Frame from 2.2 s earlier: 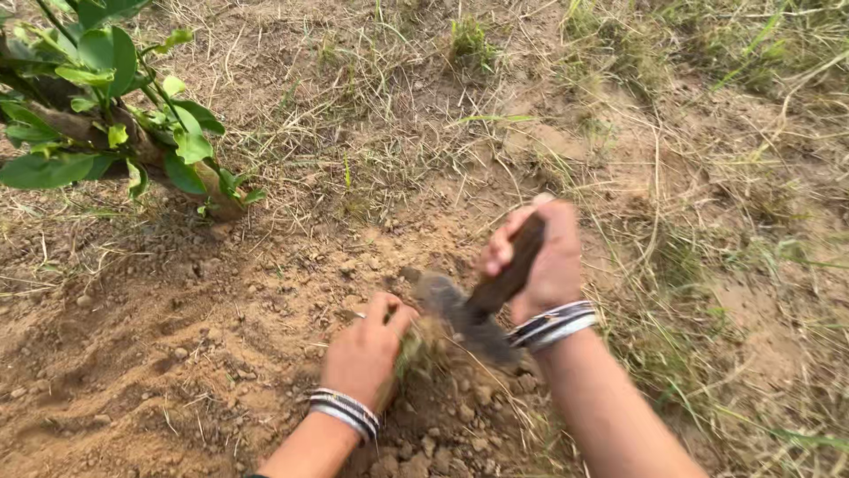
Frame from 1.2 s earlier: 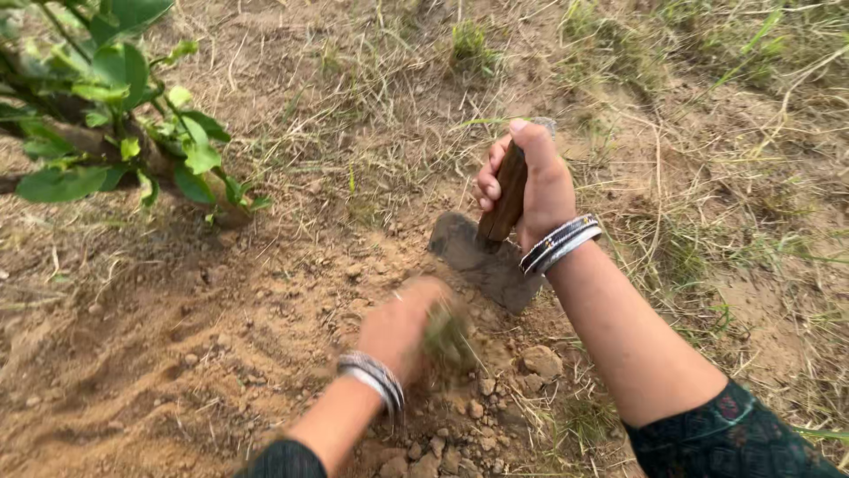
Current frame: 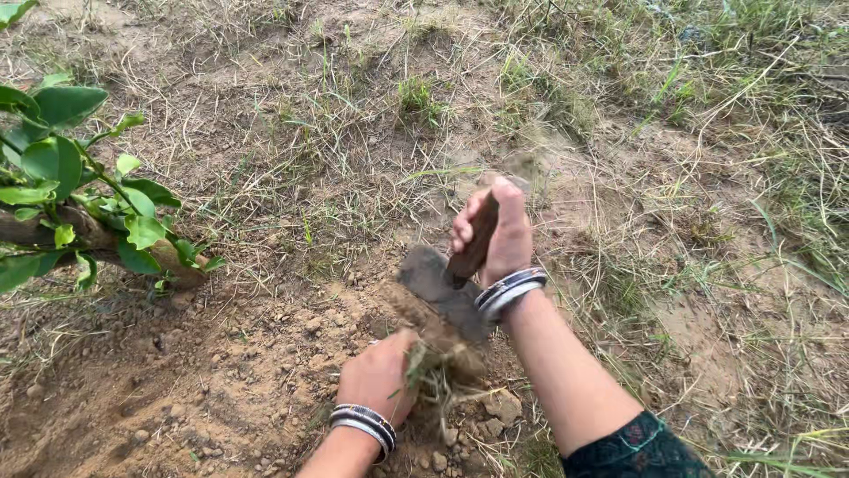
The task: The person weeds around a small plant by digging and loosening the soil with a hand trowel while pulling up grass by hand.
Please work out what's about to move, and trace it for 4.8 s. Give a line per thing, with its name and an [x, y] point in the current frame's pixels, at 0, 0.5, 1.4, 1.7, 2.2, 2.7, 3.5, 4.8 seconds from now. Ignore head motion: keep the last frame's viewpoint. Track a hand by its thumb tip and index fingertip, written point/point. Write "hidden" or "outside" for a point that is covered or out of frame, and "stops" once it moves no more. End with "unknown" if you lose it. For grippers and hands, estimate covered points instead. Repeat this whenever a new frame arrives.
hand trowel with wooden handle: [455, 278] [437, 277] [413, 244] [434, 225] [451, 171] [463, 142] [497, 71] [491, 44]
bunch of grass and weeds: [431, 368] [400, 299] [402, 286] [399, 287] [405, 290] [472, 278] [508, 247] [485, 244]
left hand: [408, 363]/[409, 342] [373, 301]/[361, 280] [381, 297]/[369, 267] [383, 302]/[371, 284] [408, 301]/[391, 283] [451, 280]/[456, 263] [482, 249]/[505, 226] [455, 251]/[473, 227]
right hand: [500, 173]/[480, 199] [493, 178]/[470, 210] [380, 218]/[386, 224] [395, 191]/[408, 196] [417, 113]/[426, 131] [460, 85]/[464, 92] outside/[500, 23] outside/[533, 3]

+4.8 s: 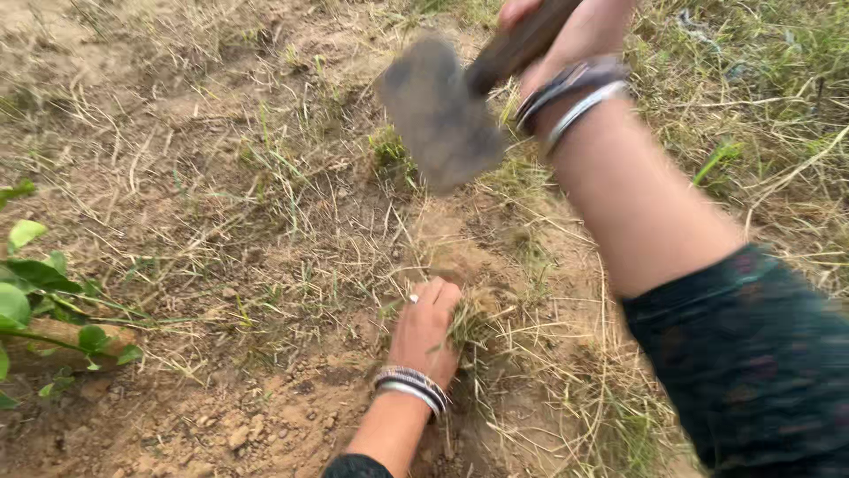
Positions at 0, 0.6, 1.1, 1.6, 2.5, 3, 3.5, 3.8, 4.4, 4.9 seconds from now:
hand trowel with wooden handle: [475, 82] [444, 178] [451, 131] [434, 117] [432, 222] [417, 254] [455, 237] [444, 255] [446, 246] [436, 239]
bunch of grass and weeds: [468, 328] [483, 364] [460, 321] [478, 351] [479, 347] [477, 348] [478, 347] [474, 340] [472, 352] [470, 354]
left hand: [429, 334]/[453, 305] [447, 373]/[464, 329] [422, 312]/[424, 298] [447, 334]/[457, 313] [460, 362]/[467, 321] [452, 359]/[457, 315] [446, 349]/[458, 310] [440, 342]/[440, 312] [441, 363]/[449, 327] [434, 332]/[445, 316]
right hand: outside/[533, 27] [546, 57]/[497, 92] [547, 17]/[495, 72] outside/[502, 27] [472, 90]/[456, 128] [396, 131]/[393, 171] [509, 114]/[489, 143] [461, 154]/[465, 168] [449, 170]/[459, 173] [472, 136]/[469, 148]

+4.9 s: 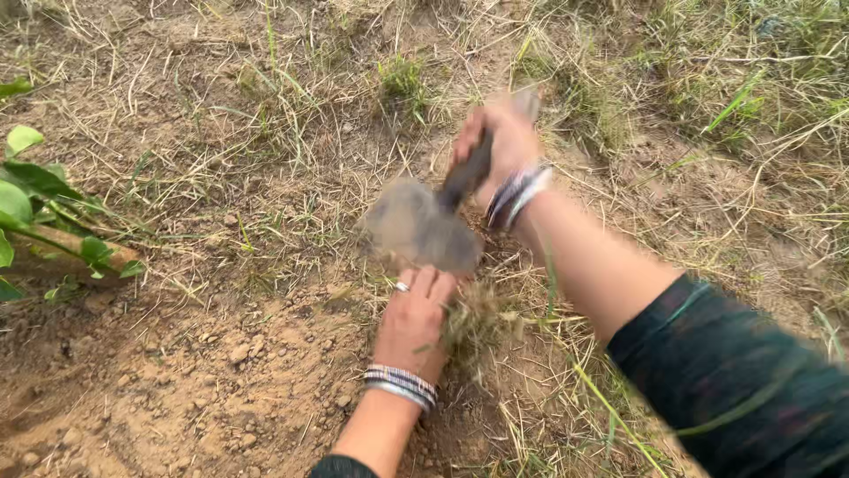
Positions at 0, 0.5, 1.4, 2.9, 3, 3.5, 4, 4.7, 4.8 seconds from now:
hand trowel with wooden handle: [447, 199] [490, 148] [559, 63] [536, 101] [495, 220] [511, 145] [501, 70] [399, 185] [374, 269]
bunch of grass and weeds: [471, 321] [476, 349] [565, 324] [525, 321] [512, 321] [491, 393] [489, 367] [452, 355] [450, 364]
left hand: [435, 296]/[449, 281] [449, 333]/[473, 307] [530, 298]/[568, 290] [495, 301]/[520, 280] [486, 303]/[503, 290] [469, 349]/[472, 350] [446, 339]/[475, 315] [434, 356]/[431, 327] [430, 377]/[426, 337]
right hand: [499, 87]/[494, 101] [574, 6]/[531, 57] outside outside/[610, 20] [502, 124]/[505, 134] [603, 5]/[572, 51] outside/[545, 32] [452, 82]/[428, 107] [362, 177]/[366, 183]

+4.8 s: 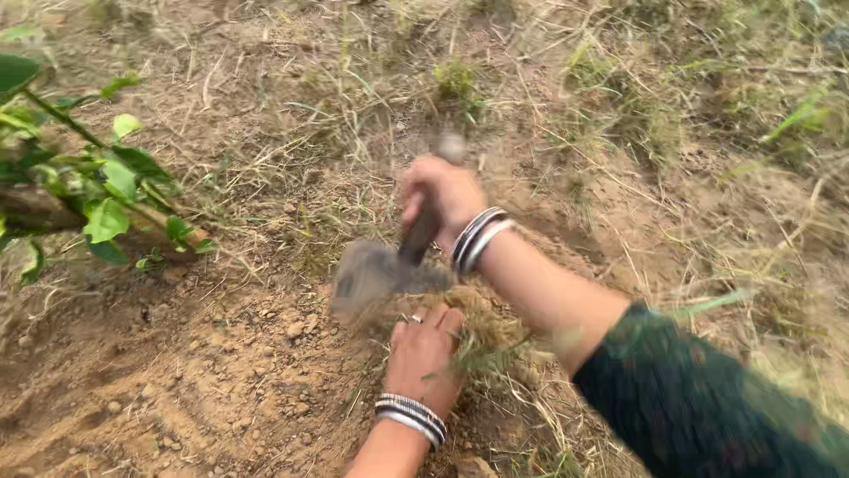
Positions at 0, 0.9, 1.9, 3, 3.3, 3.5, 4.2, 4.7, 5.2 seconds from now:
hand trowel with wooden handle: [410, 252] [458, 180] [501, 240] [477, 278] [493, 162] [449, 256] [511, 295] [481, 246] [447, 259]
bunch of grass and weeds: [478, 351] [472, 368] [543, 355] [512, 387] [473, 369] [478, 379] [461, 402] [448, 331] [359, 248]
left hand: [457, 361]/[456, 322] [464, 360]/[454, 347] [513, 327]/[543, 293] [484, 370]/[494, 340] [456, 360]/[452, 334] [440, 369]/[458, 351] [436, 391]/[443, 374] [419, 343]/[429, 314] [348, 269]/[337, 272]
right hand: [404, 162]/[407, 169] [480, 86]/[494, 91] [513, 156]/[528, 161] [480, 199]/[487, 204] [538, 56]/[544, 72] [474, 153]/[470, 172] [534, 201]/[544, 212] [461, 168]/[477, 179] [412, 228]/[436, 224]

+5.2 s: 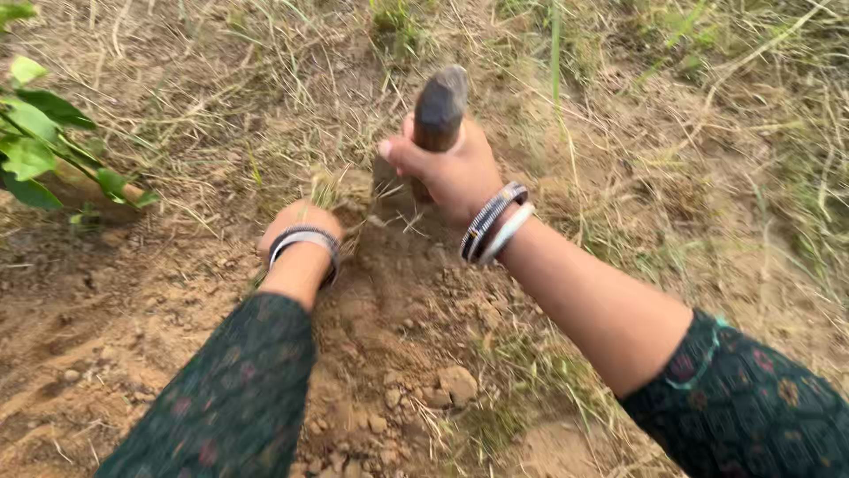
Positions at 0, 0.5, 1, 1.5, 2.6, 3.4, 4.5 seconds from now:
hand trowel with wooden handle: [424, 179] [438, 181] [399, 212] [528, 71] [341, 230] [176, 313] outside
bunch of grass and weeds: [332, 199] [365, 234] [305, 193] [349, 174] [235, 127] [25, 175] outside
left hand: [323, 220]/[311, 227] [349, 255]/[349, 234] [334, 224]/[297, 220] [379, 199]/[331, 209] [275, 150]/[253, 179] [80, 229]/[19, 220] outside
right hand: [388, 151]/[411, 146] [406, 154]/[424, 145] [367, 214]/[389, 195] [464, 36]/[479, 22] [268, 186]/[300, 189] [58, 254]/[102, 248] unknown

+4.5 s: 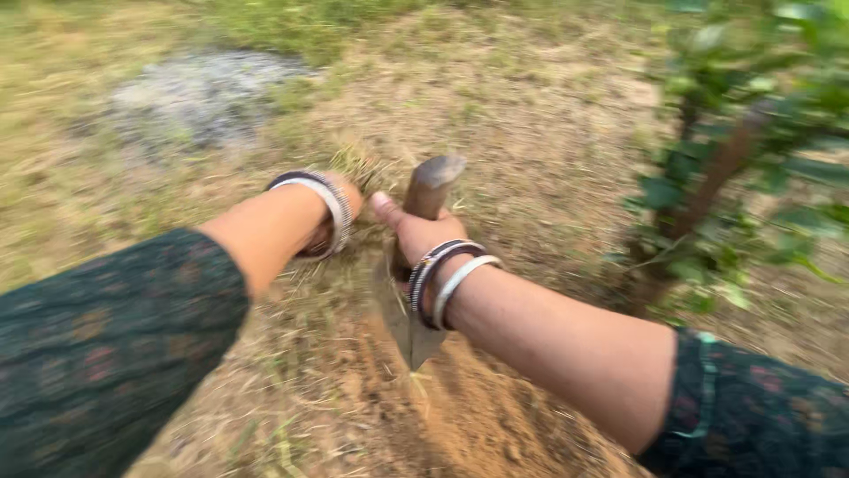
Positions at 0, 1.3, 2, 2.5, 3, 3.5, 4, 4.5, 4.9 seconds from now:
hand trowel with wooden handle: [409, 272] [278, 315] [370, 296] [683, 331] outside outside outside outside outside
bunch of grass and weeds: [345, 173] [178, 381] hidden hidden hidden hidden hidden hidden hidden
left hand: [352, 220]/[344, 221] [271, 237]/[254, 240] [328, 242]/[322, 259] [615, 279]/[603, 259] [769, 435]/[770, 408] outside/[820, 464] outside/[786, 471] outside outside
right hand: [376, 195]/[394, 216] [230, 258]/[251, 245] [334, 232]/[350, 232] [659, 248]/[650, 243] outside outside outside outside outside

